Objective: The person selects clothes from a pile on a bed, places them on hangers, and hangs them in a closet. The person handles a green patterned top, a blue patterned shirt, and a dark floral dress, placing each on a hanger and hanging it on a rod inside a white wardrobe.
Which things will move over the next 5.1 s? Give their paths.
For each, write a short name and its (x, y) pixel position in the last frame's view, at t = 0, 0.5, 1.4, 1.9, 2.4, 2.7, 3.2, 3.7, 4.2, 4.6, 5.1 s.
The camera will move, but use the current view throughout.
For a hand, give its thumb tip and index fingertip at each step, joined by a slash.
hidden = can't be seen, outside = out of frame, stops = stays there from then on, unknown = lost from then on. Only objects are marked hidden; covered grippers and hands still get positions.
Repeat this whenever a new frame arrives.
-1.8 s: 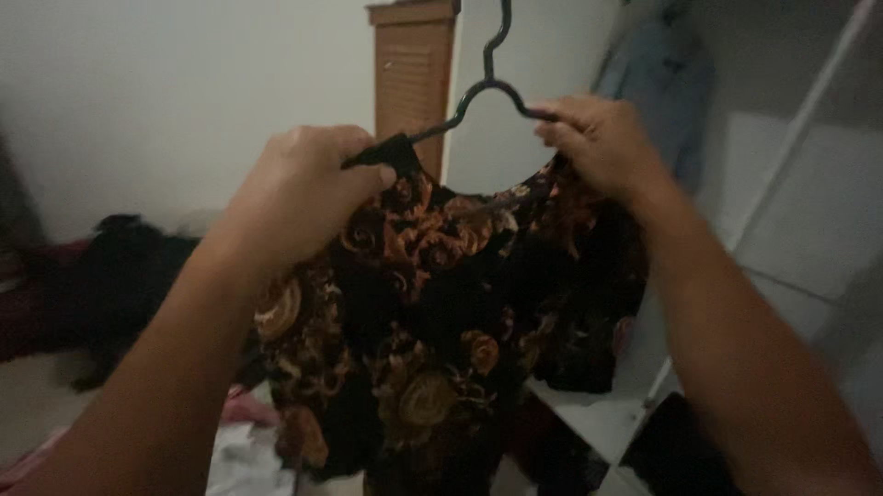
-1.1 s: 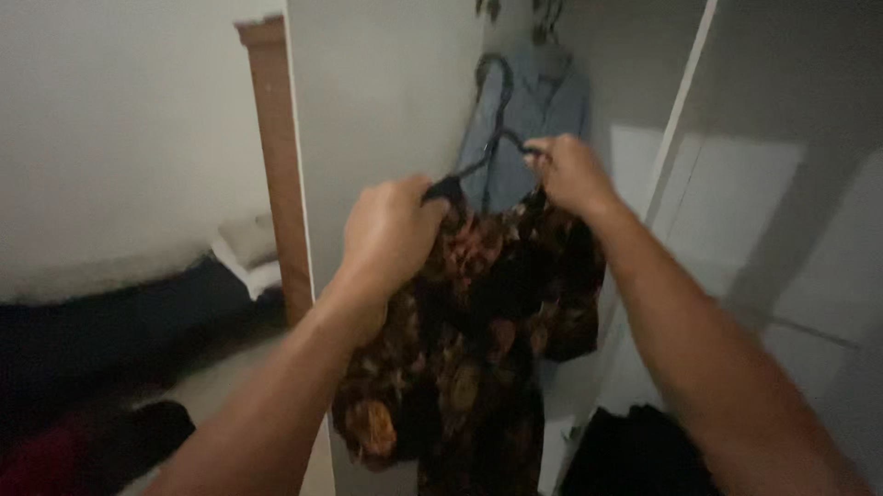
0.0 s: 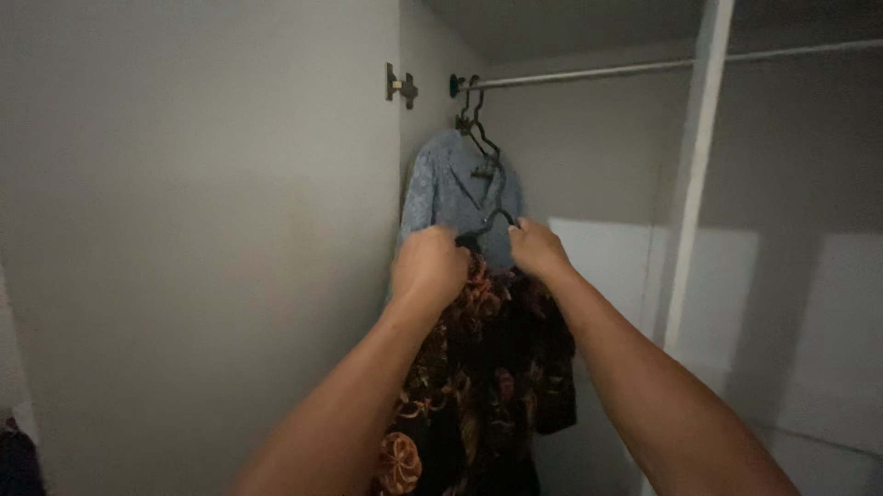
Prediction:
dark floral dress: (476, 379) (498, 286) (511, 244) (511, 246) (513, 242) (517, 237) (521, 227) (513, 231) (501, 217) (469, 230) (469, 230)
black plastic hanger: (497, 212) (515, 168) (515, 141) (500, 138) (506, 155) (511, 146) (511, 146) (511, 146) (511, 146) (511, 146) hidden
left hand: (462, 252)/(451, 251) (485, 194)/(477, 197) (491, 165)/(488, 167) (484, 176)/(482, 177) (479, 184)/(478, 176) (483, 187)/(472, 167) (504, 221)/(480, 181) (471, 290)/(471, 293) (497, 291)/(482, 262) (432, 336)/(416, 304) (402, 363)/(390, 339)
right hand: (513, 228)/(520, 225) (528, 188)/(533, 181) (520, 157)/(527, 140) (499, 150)/(499, 136) (520, 172)/(525, 164) (520, 194)/(519, 198) (534, 214)/(538, 216) (521, 228)/(524, 241) (526, 239)/(529, 253) (504, 238)/(505, 241) (412, 242)/(407, 233)

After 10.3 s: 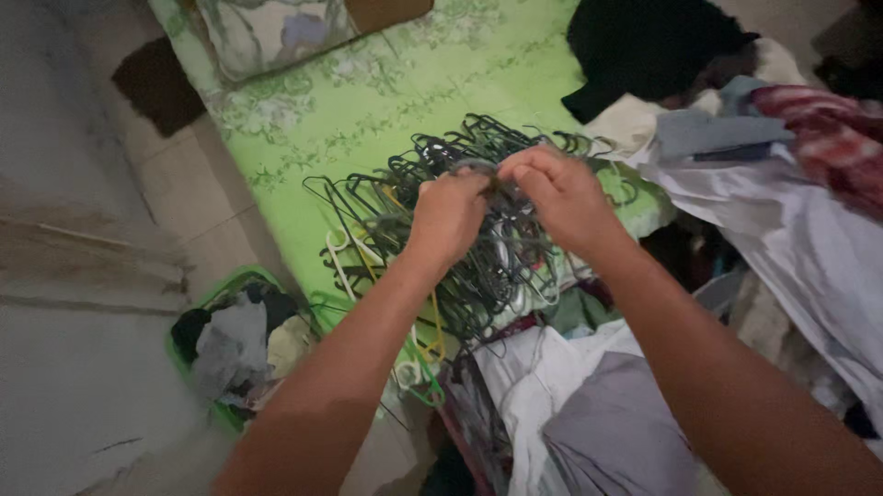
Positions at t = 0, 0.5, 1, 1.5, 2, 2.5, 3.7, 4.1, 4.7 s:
gray plastic hanger: (499, 200) (558, 205) (557, 189) (534, 178) (592, 137) (624, 180) hidden outside outside
beige and lavender-gray dress: (621, 434) (621, 434) (621, 434) (621, 434) (621, 434) (621, 434) (621, 434) (621, 434) (620, 457)
left hand: (482, 198)/(487, 189) (533, 181)/(542, 163) (459, 226)/(428, 183) (457, 199)/(445, 178) (420, 202)/(408, 193) (424, 153)/(419, 134) outside outside outside/(620, 490)
right hand: (523, 171)/(509, 175) (604, 215)/(593, 204) (641, 213)/(613, 196) (604, 194)/(590, 174) (639, 172)/(630, 157) (694, 225)/(660, 191) unknown

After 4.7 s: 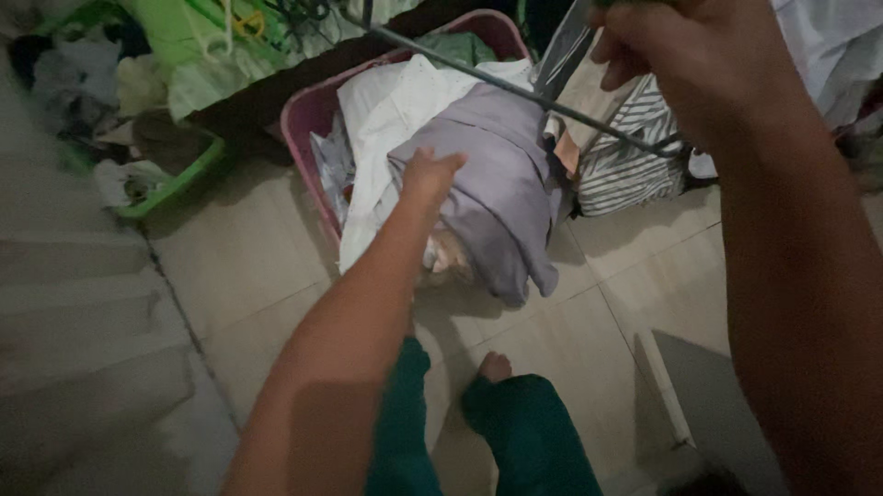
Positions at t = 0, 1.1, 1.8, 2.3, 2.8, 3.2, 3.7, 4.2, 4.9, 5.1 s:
beige and lavender-gray dress: (486, 186) (533, 83) outside outside outside outside outside outside outside outside

